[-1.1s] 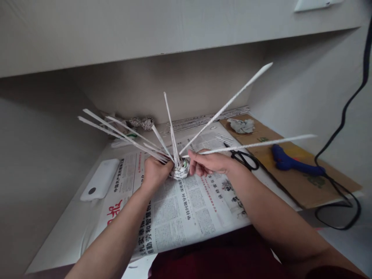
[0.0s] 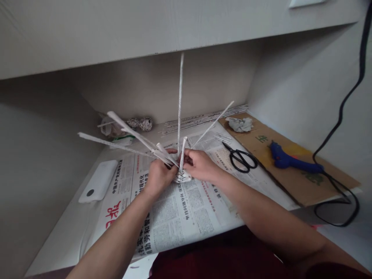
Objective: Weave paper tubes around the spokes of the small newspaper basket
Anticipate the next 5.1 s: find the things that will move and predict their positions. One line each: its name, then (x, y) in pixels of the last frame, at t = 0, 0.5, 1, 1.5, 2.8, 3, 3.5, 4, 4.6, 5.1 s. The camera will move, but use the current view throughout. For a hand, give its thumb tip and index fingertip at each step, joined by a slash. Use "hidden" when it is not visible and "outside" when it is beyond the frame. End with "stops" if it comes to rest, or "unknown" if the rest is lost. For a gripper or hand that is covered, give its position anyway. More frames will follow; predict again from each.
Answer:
left hand: (177, 163)/(177, 154) (175, 164)/(177, 165) (180, 167)/(182, 172) (184, 170)/(183, 178) (180, 166)/(179, 170) (179, 166)/(181, 167) (178, 164)/(181, 163) (177, 162)/(179, 161) (177, 163)/(179, 159) (176, 162)/(175, 156)
right hand: (184, 164)/(178, 161) (185, 154)/(185, 155) (183, 159)/(185, 156) (186, 160)/(186, 160) (184, 167)/(175, 167) (185, 158)/(177, 157) (183, 157)/(185, 159) (186, 173)/(178, 162) (186, 157)/(182, 157) (183, 159)/(181, 162)

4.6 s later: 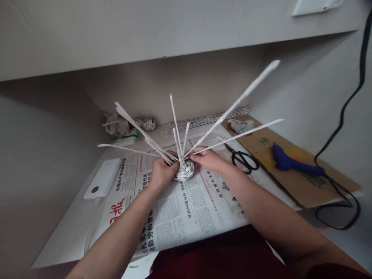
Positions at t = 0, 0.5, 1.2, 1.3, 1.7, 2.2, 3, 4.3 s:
small woven newspaper basket with paper tube spokes: (184, 168) (185, 170) (186, 172) (185, 172) (186, 171) (187, 174) stops
left hand: (180, 162)/(182, 158) (179, 162)/(178, 155) (185, 165)/(180, 153) (184, 163)/(182, 156) (181, 164)/(183, 162) (183, 168)/(186, 170) (183, 166)/(183, 163) (181, 166)/(182, 171)
right hand: (189, 157)/(185, 157) (186, 158)/(184, 161) (183, 164)/(182, 164) (185, 163)/(184, 162) (188, 155)/(189, 155) (185, 158)/(191, 156) (188, 161)/(184, 158) (186, 156)/(188, 158)

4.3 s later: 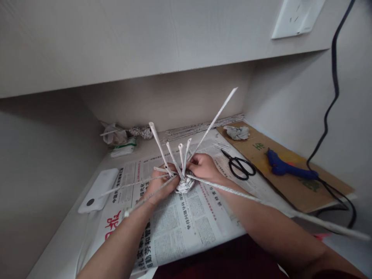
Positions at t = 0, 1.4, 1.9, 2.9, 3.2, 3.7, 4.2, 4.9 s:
small woven newspaper basket with paper tube spokes: (184, 182) (182, 181) (178, 177) (182, 179) (183, 178) (184, 181) (184, 180) (181, 179)
left hand: (179, 174)/(180, 179) (178, 173)/(179, 172) (173, 169)/(175, 167) (179, 170)/(180, 168) (179, 170)/(180, 168) (179, 177)/(184, 176) (177, 174)/(182, 172) (178, 172)/(180, 168)
right hand: (184, 164)/(186, 166) (185, 173)/(182, 172) (183, 169)/(180, 166) (184, 165)/(184, 167) (185, 166)/(186, 167) (187, 167)/(186, 168) (186, 168)/(184, 170) (187, 168)/(179, 168)

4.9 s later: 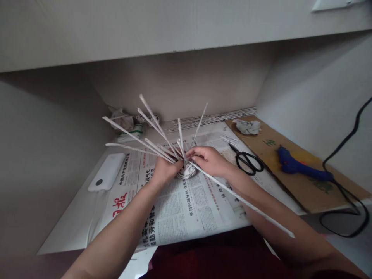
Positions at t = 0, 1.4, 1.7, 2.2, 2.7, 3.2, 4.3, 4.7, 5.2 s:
right hand: (193, 158)/(185, 157) (187, 159)/(184, 156) (187, 159)/(184, 156) (187, 160)/(185, 158) (187, 161)/(185, 159) (187, 163)/(184, 162) (190, 158)/(189, 159) stops

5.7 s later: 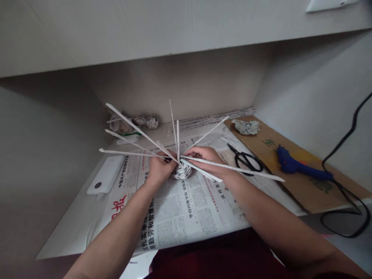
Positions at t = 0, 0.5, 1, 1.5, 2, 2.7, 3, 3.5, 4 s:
left hand: (177, 159)/(178, 157) (179, 160)/(180, 158) (179, 161)/(181, 160) (181, 163)/(185, 163) unknown
right hand: (187, 161)/(184, 158) (190, 159)/(186, 157) (184, 160)/(182, 154) (189, 155)/(184, 158) (187, 154)/(185, 158) (186, 158)/(180, 153) (188, 153)/(183, 150) (185, 174)/(181, 151) (180, 181)/(177, 157)

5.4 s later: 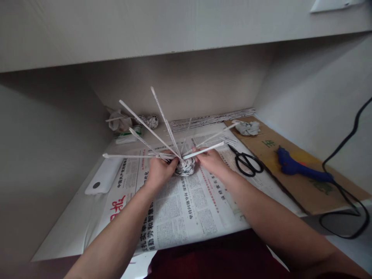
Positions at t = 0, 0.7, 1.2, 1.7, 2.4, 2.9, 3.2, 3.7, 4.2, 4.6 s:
small woven newspaper basket with paper tube spokes: (185, 165) (189, 169) (190, 170) (187, 168) (185, 169) (185, 168) (185, 170) (184, 172) (183, 174) (182, 174)
left hand: (177, 157)/(180, 157) (185, 163)/(189, 164) (187, 165)/(191, 163) (182, 160)/(183, 162) (178, 161)/(180, 162) (177, 167)/(181, 159) (181, 163)/(181, 160) (181, 163)/(182, 161) (177, 167)/(181, 164) (177, 167)/(179, 166)
right hand: (190, 150)/(194, 161) (189, 153)/(189, 154) (189, 154)/(190, 155) (189, 157)/(188, 159) (184, 161)/(186, 161) (186, 158)/(187, 159) (187, 159)/(186, 161) (186, 160)/(186, 164) (182, 163)/(184, 165) (180, 167)/(184, 168)

